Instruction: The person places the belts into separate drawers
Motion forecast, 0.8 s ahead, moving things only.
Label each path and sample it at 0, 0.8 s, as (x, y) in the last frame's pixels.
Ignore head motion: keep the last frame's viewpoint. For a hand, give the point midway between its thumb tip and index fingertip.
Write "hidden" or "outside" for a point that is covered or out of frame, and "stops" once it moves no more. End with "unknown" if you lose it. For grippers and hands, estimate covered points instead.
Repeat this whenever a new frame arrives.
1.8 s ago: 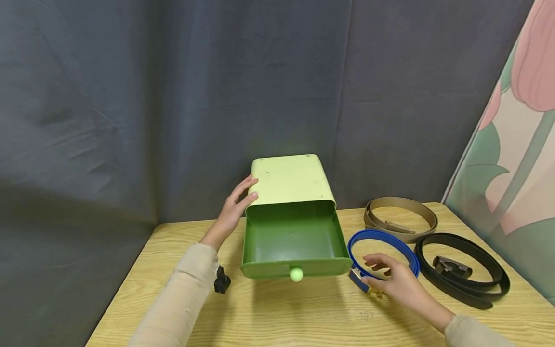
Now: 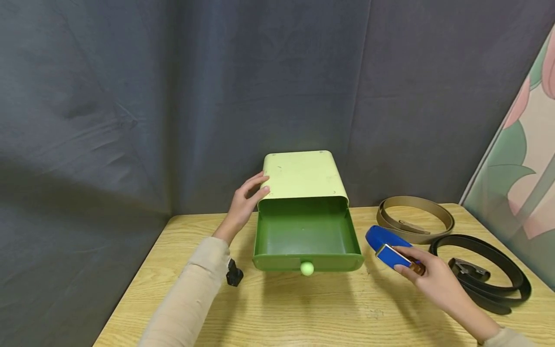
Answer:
coiled blue belt with gold buckle: (394, 250) (406, 245)
right hand: (399, 259) (419, 254)

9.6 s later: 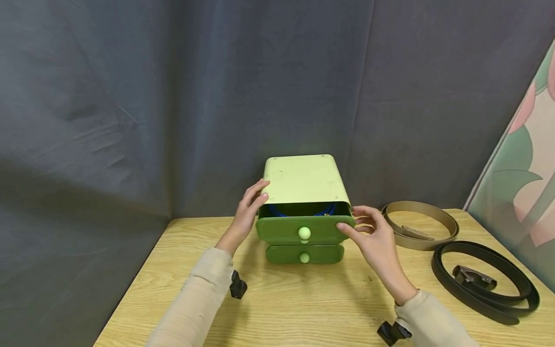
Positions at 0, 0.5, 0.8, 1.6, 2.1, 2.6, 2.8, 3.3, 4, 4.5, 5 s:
green top drawer with round knob: (304, 227) (305, 219) (305, 215) stops
left hand: (273, 188) (274, 188) (273, 186) (274, 186) (270, 189) (269, 200) (270, 202) (273, 213) stops
right hand: (352, 217) (351, 210) (350, 206) (349, 204) (349, 206) (353, 214) (354, 217) (343, 231) (322, 242) (313, 239) (309, 238)

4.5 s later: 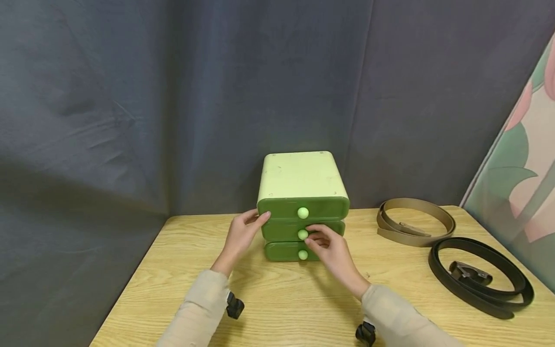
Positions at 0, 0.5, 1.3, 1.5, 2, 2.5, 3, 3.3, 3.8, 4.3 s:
green middle drawer with round knob: (303, 231) (303, 232) (303, 234) (303, 236) (304, 244) (306, 251) (308, 260) (309, 265) (309, 270) (309, 272)
right hand: (311, 236) (307, 235) (308, 237) (308, 240) (308, 252) (312, 263) (314, 273) (315, 279) (315, 285) (316, 288)

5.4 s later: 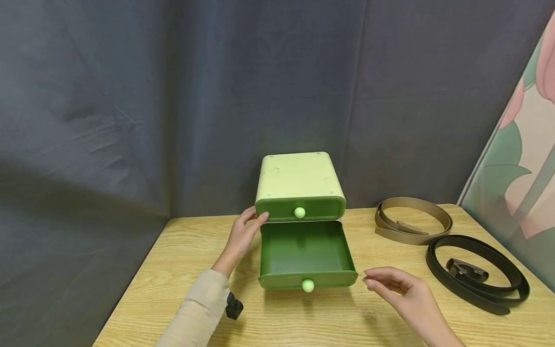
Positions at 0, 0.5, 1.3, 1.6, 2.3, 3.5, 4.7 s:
coiled black belt: (478, 273) (478, 273) (478, 273) (478, 273) (475, 270) (471, 265) (421, 265)
right hand: (372, 278) (414, 270) (457, 264) (465, 262) (464, 276) (475, 274) (434, 275)

